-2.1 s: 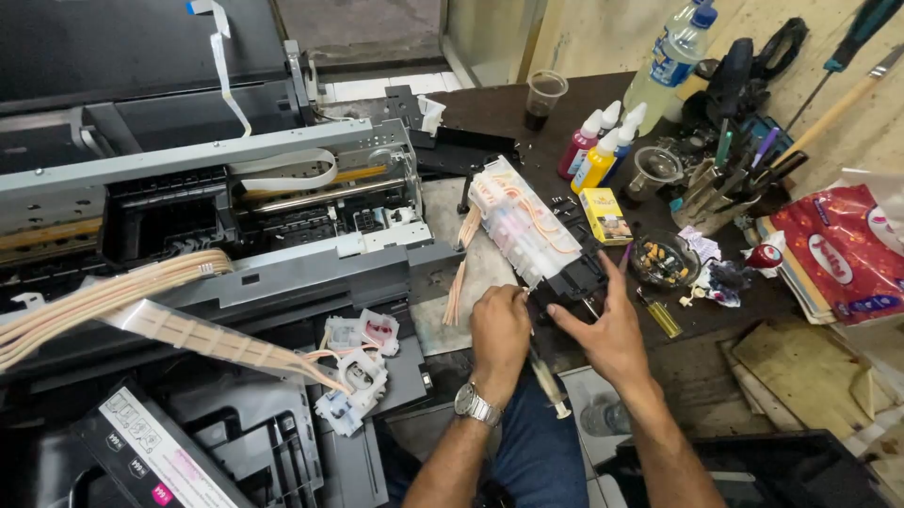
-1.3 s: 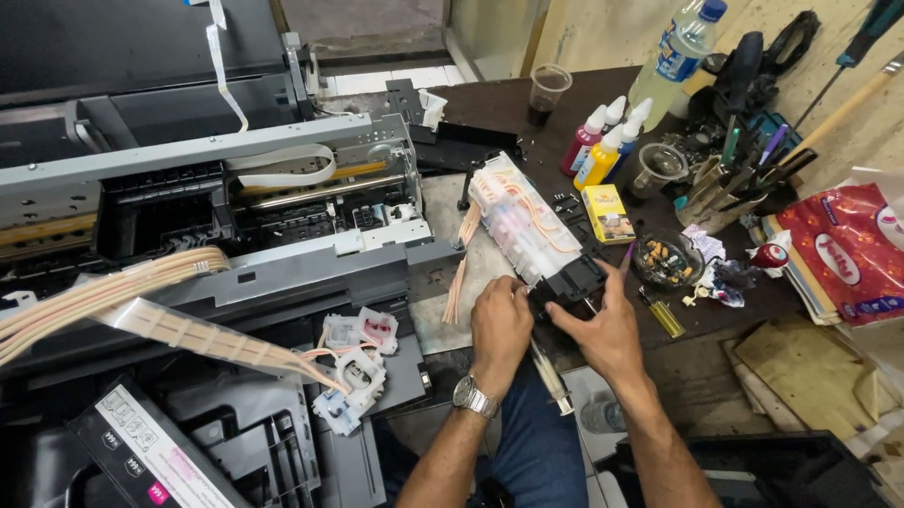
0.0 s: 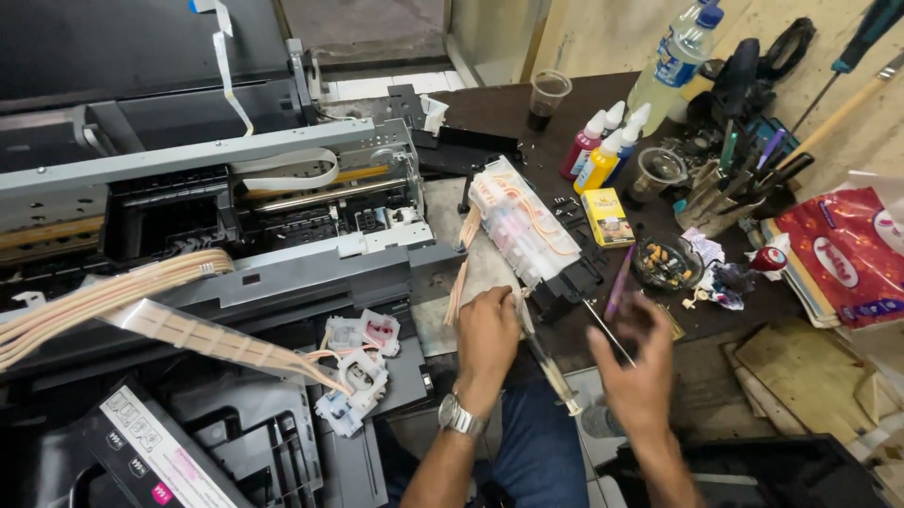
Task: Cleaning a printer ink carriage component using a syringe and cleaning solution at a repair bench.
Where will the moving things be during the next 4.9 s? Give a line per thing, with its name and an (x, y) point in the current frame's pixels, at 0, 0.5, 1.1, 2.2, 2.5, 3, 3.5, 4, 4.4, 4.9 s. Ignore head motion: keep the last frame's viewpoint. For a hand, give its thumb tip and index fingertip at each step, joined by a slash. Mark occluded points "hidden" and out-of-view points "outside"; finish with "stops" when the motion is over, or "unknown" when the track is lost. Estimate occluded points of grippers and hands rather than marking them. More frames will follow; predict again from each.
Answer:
plastic syringe: (554, 377) (565, 351) (519, 248) (522, 242) (522, 237) (527, 236) (531, 232) (529, 233) (539, 223) (566, 207)
right hand: (593, 335)/(635, 298) (569, 386)/(580, 348) (522, 221)/(501, 205) (519, 193)/(497, 216) (525, 183)/(505, 225) (546, 174)/(531, 232) (564, 173)/(539, 237) (566, 173)/(523, 234) (584, 173)/(531, 223) (590, 173)/(557, 192)

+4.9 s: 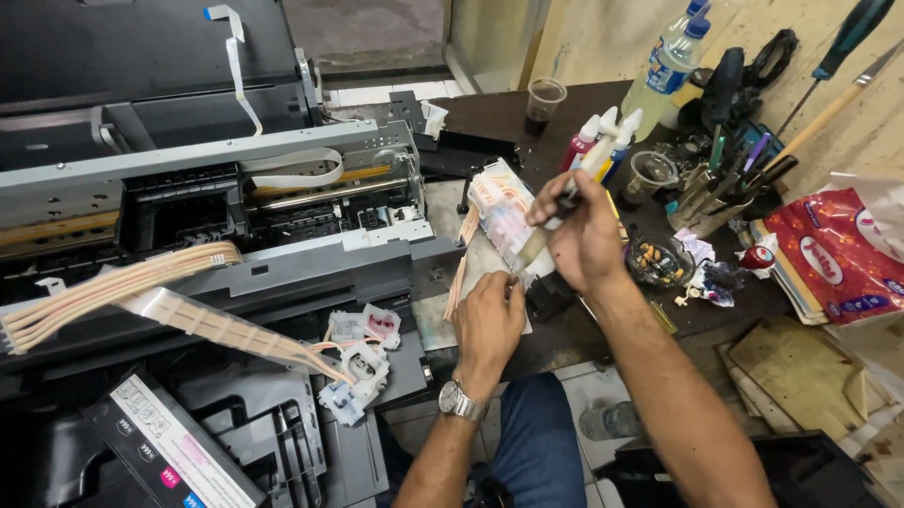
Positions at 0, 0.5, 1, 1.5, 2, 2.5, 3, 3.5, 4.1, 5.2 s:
plastic syringe: (561, 206) (822, 208) (785, 248) (779, 246) (768, 250) (605, 205) (504, 222) (503, 224) (511, 221) (511, 223)
small white tissue wad: hidden (537, 334) (504, 348) (509, 345) (480, 348) (488, 305) (485, 289) hidden hidden hidden
left hand: (517, 288)/(513, 287) (559, 311)/(558, 303) (500, 349)/(510, 314) (499, 348)/(513, 316) (491, 338)/(510, 342) (508, 296)/(499, 271) (499, 278)/(496, 273) (502, 273)/(502, 276) stops
right hand: (583, 173)/(552, 192) outside/(821, 200) outside/(809, 255) (877, 240)/(817, 240) (838, 242)/(816, 245) (680, 164)/(634, 183) (529, 174)/(506, 189) (498, 207)/(490, 189) (516, 196)/(512, 179) (516, 199)/(513, 182)

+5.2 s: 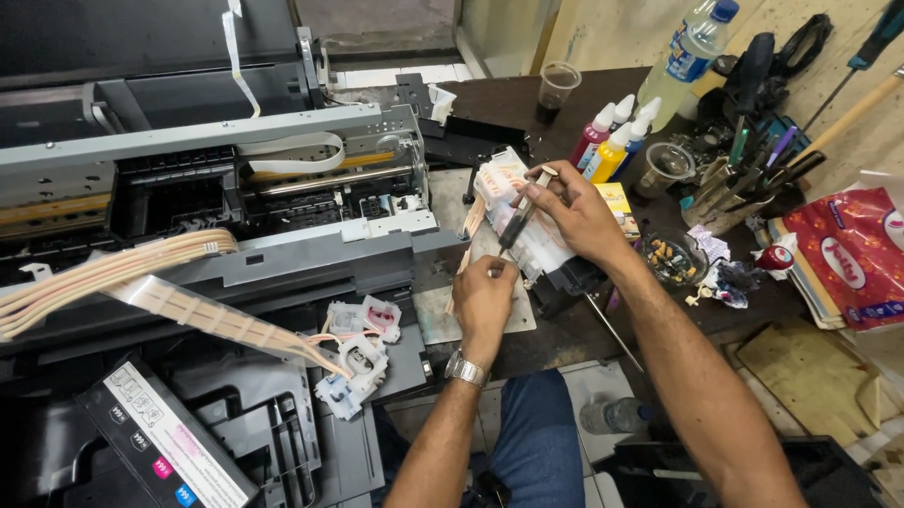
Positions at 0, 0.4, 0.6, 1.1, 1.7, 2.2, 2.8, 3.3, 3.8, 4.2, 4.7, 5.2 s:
plastic syringe: (521, 214) (522, 215) (521, 216) (521, 217) (520, 219) (520, 219) (521, 219) (520, 219) (493, 227) (494, 229) (511, 220) (522, 212)
right hand: (528, 189)/(524, 170) (527, 191)/(525, 173) (527, 192)/(525, 176) (527, 190)/(522, 174) (529, 195)/(526, 179) (529, 196)/(526, 181) (525, 195)/(523, 179) (521, 193)/(519, 176) (487, 193)/(463, 195) (484, 191)/(462, 206) (507, 166)/(496, 219) (542, 157)/(528, 222)

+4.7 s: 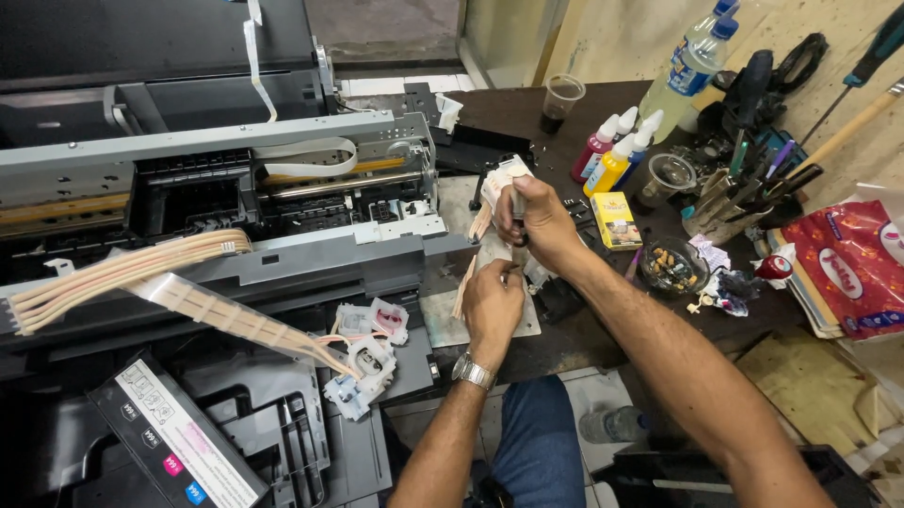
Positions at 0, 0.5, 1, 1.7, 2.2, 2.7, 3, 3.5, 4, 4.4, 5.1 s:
plastic syringe: (518, 226) (530, 218) (526, 201) (557, 190) (860, 214) (809, 252) (790, 245) (777, 243) (769, 234) (584, 183) (511, 204)
small white tissue wad: hidden hidden hidden hidden (543, 400) (533, 414) (527, 422) (517, 436) (503, 360) (495, 299) (493, 272)
left hand: (514, 275)/(519, 269) (513, 273)/(517, 268) (517, 276)/(515, 275) (519, 271)/(513, 269) (563, 372)/(565, 372) (503, 433)/(502, 435) (508, 430)/(507, 436) (540, 412)/(545, 413) (521, 341)/(524, 333) (507, 286)/(501, 271) (509, 261)/(509, 254)
right hand: (516, 173)/(504, 225) (550, 165)/(535, 228) (536, 168)/(504, 197) (588, 166)/(543, 180) outside/(897, 200) outside/(836, 257) outside/(822, 242) (854, 235)/(818, 235) (853, 224)/(806, 213) (606, 165)/(610, 142) (518, 172)/(513, 161)

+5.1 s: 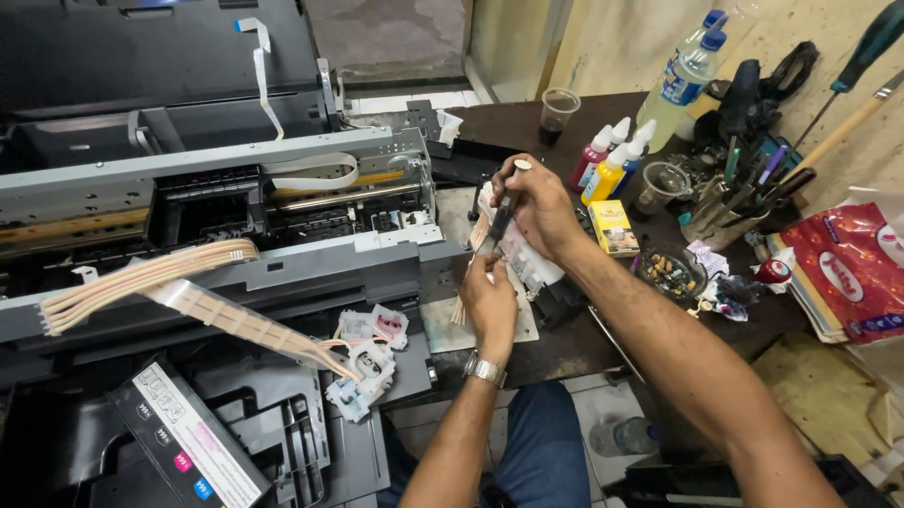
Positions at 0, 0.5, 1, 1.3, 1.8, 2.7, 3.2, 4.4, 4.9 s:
right hand: (509, 181)/(505, 171) (494, 190)/(484, 174) (498, 190)/(488, 173) (497, 192)/(487, 174) (496, 194)/(488, 177) (497, 194)/(491, 175) (500, 194)/(494, 177) (494, 174)/(482, 182) (499, 166)/(490, 195)

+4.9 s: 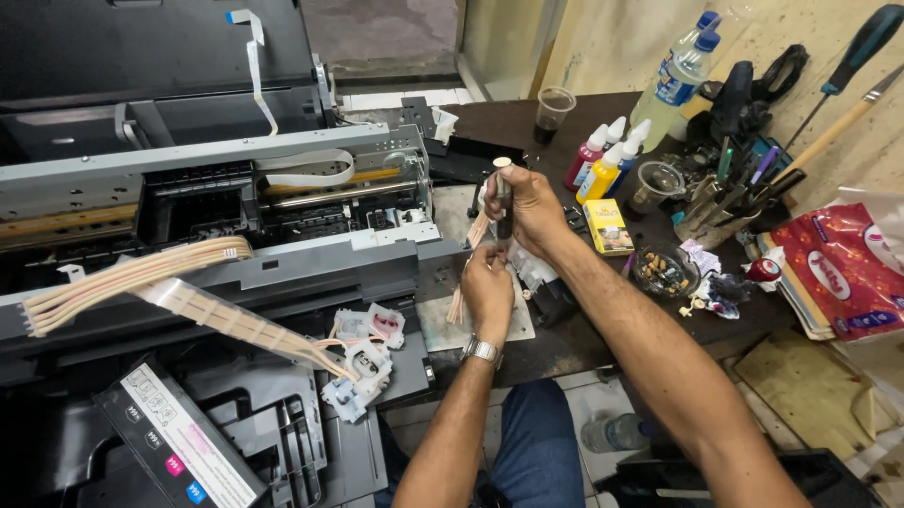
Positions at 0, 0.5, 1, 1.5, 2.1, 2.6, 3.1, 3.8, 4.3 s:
plastic syringe: (504, 206) (512, 206) (517, 197) (518, 187) (527, 181) (526, 184) (557, 176) (815, 230) (777, 247)
small white tissue wad: hidden hidden hidden hidden hidden hidden hidden (601, 330) (496, 372)
left hand: (499, 260)/(502, 252) (498, 259)/(504, 252) (499, 260)/(503, 252) (500, 259)/(502, 253) (507, 261)/(508, 255) (498, 260)/(500, 254) (509, 256)/(508, 251) (622, 314)/(621, 301) (464, 317)/(488, 349)
right hand: (498, 164)/(488, 193) (517, 149)/(504, 198) (547, 142)/(523, 202) (549, 138)/(507, 185) (552, 143)/(519, 166) (545, 150)/(515, 170) (585, 142)/(557, 152) outside/(836, 223) (899, 278)/(793, 259)

